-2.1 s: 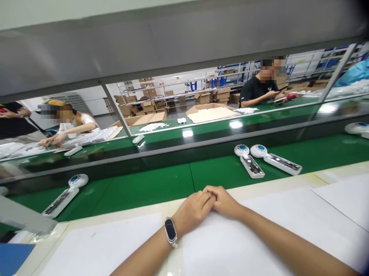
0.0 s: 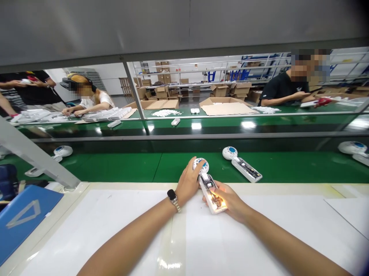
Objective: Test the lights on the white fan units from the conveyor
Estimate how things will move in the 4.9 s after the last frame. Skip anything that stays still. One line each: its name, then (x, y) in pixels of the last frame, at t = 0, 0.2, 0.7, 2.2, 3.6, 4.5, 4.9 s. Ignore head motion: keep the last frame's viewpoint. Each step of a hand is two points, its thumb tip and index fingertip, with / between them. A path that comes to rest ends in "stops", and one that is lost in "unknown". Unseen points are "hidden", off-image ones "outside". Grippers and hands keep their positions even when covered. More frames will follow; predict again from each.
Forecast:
white handheld fan unit: (209, 186) (210, 186) (209, 186) (211, 187) (132, 154) stops
white handheld fan unit: (242, 164) (242, 164) (242, 164) (242, 164) (219, 179) (216, 185) (217, 186)
left hand: (198, 177)/(205, 161) (198, 177)/(205, 161) (199, 176)/(206, 160) (199, 175)/(199, 156) (202, 171)/(200, 158) (202, 172)/(206, 160) (202, 172)/(206, 160)
right hand: (210, 187)/(205, 184) (211, 187)/(206, 185) (209, 188)/(205, 185) (208, 193)/(203, 184) (215, 183)/(211, 178) (211, 187)/(207, 178) (211, 186)/(207, 176)

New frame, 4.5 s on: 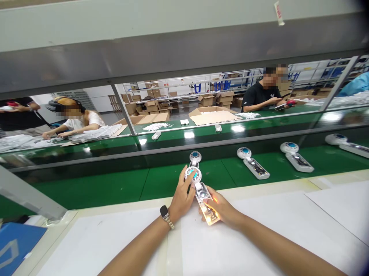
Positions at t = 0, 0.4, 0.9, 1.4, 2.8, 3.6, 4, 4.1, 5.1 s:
white handheld fan unit: (202, 196) (203, 197) (203, 196) (203, 197) (214, 172) (200, 166) stops
white handheld fan unit: (253, 163) (253, 163) (253, 163) (253, 163) (253, 163) (183, 170) (178, 169) (177, 167) (192, 186)
white handheld fan unit: (296, 157) (296, 157) (296, 157) (296, 157) (296, 157) (224, 165) (221, 163) (221, 164) (208, 186)
left hand: (193, 184)/(196, 171) (193, 184)/(196, 171) (193, 184)/(196, 171) (193, 184)/(196, 171) (195, 184)/(189, 171) (187, 181)/(181, 171) (180, 173)/(178, 172) (182, 174)/(178, 170) (197, 190)/(193, 178)
right hand: (202, 198)/(199, 189) (202, 197)/(199, 187) (202, 202)/(197, 189) (203, 202)/(198, 189) (212, 181)/(213, 170) (222, 175)/(231, 167) (222, 171)/(218, 172) (218, 178)/(216, 170) (208, 188)/(208, 174)

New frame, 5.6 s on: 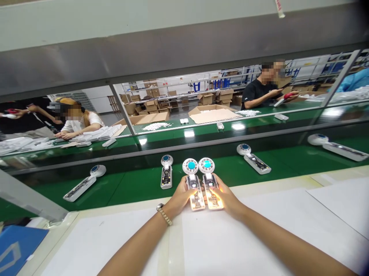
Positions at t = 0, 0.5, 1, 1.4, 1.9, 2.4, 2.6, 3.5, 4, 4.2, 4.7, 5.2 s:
white handheld fan unit: (194, 185) (194, 184) (192, 184) (193, 184) (193, 185) (194, 184) (193, 184) (55, 194) stops
white handheld fan unit: (210, 184) (212, 184) (211, 184) (213, 184) (213, 184) (212, 184) (211, 183) (214, 166) stops
white handheld fan unit: (254, 159) (254, 159) (254, 159) (254, 159) (254, 159) (254, 159) (254, 159) (180, 168) (171, 168) (171, 168) (173, 166) (187, 185)
white handheld fan unit: (334, 147) (334, 147) (334, 147) (334, 147) (334, 147) (334, 147) (334, 147) (269, 157) (253, 158) (246, 158) (245, 163) (208, 194)
left hand: (201, 188)/(195, 178) (200, 187)/(196, 178) (198, 187)/(193, 177) (199, 191)/(194, 178) (200, 191)/(194, 178) (200, 191)/(194, 178) (200, 193)/(196, 178) (184, 181)/(180, 169) (181, 178)/(176, 172) (176, 179)/(176, 172) (174, 169)/(175, 171) (200, 187)/(195, 179)
right hand: (210, 185)/(207, 174) (210, 185)/(209, 172) (209, 185)/(207, 172) (210, 189)/(207, 172) (210, 189)/(208, 173) (209, 190)/(208, 172) (212, 189)/(207, 174) (262, 158)/(268, 154) unknown

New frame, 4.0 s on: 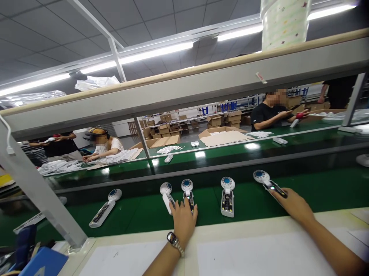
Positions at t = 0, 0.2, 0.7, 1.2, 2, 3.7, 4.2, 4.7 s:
white handheld fan unit: (188, 195) (188, 195) (190, 192) (205, 215) (208, 217) (206, 219) (203, 224) (199, 230)
white handheld fan unit: (272, 186) (264, 186) (261, 192) (228, 223) (229, 220) (226, 220) hidden hidden
left hand: (196, 205)/(192, 198) (191, 206)/(191, 198) (189, 195)/(190, 197) (218, 218)/(211, 208) (214, 221)/(208, 205) (218, 226)/(210, 207) unknown

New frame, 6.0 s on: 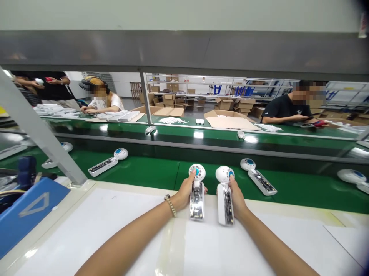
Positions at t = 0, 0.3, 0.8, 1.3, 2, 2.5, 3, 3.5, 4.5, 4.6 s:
white handheld fan unit: (197, 192) (107, 153) stops
white handheld fan unit: (162, 175) (121, 160) stops
white handheld fan unit: (258, 176) (258, 176) (235, 174) (225, 189) (214, 204) (214, 204) (213, 202) (213, 202) (223, 174) (224, 171)
left hand: (196, 171)/(202, 184) (197, 182)/(190, 168) (202, 189)/(205, 178) (200, 188)/(203, 171) (199, 189)/(209, 175) (199, 189)/(210, 175) (199, 190)/(208, 175) (199, 191)/(208, 176) (201, 189)/(201, 169) (201, 189)/(202, 170)

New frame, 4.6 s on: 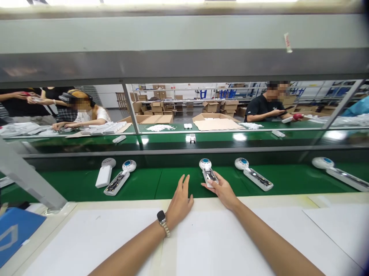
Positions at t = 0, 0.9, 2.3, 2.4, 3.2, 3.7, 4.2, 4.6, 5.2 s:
white handheld fan unit: (209, 173) (167, 173) stops
white handheld fan unit: (254, 174) (230, 173) (200, 203) (200, 202) (198, 204) stops
right hand: (208, 180)/(209, 171) (231, 180)/(235, 183) (200, 205)/(196, 194) (201, 205)/(196, 194) (200, 205)/(196, 194) (201, 206)/(196, 195) (200, 205)/(199, 191) (201, 209)/(198, 192) (201, 210)/(198, 192)

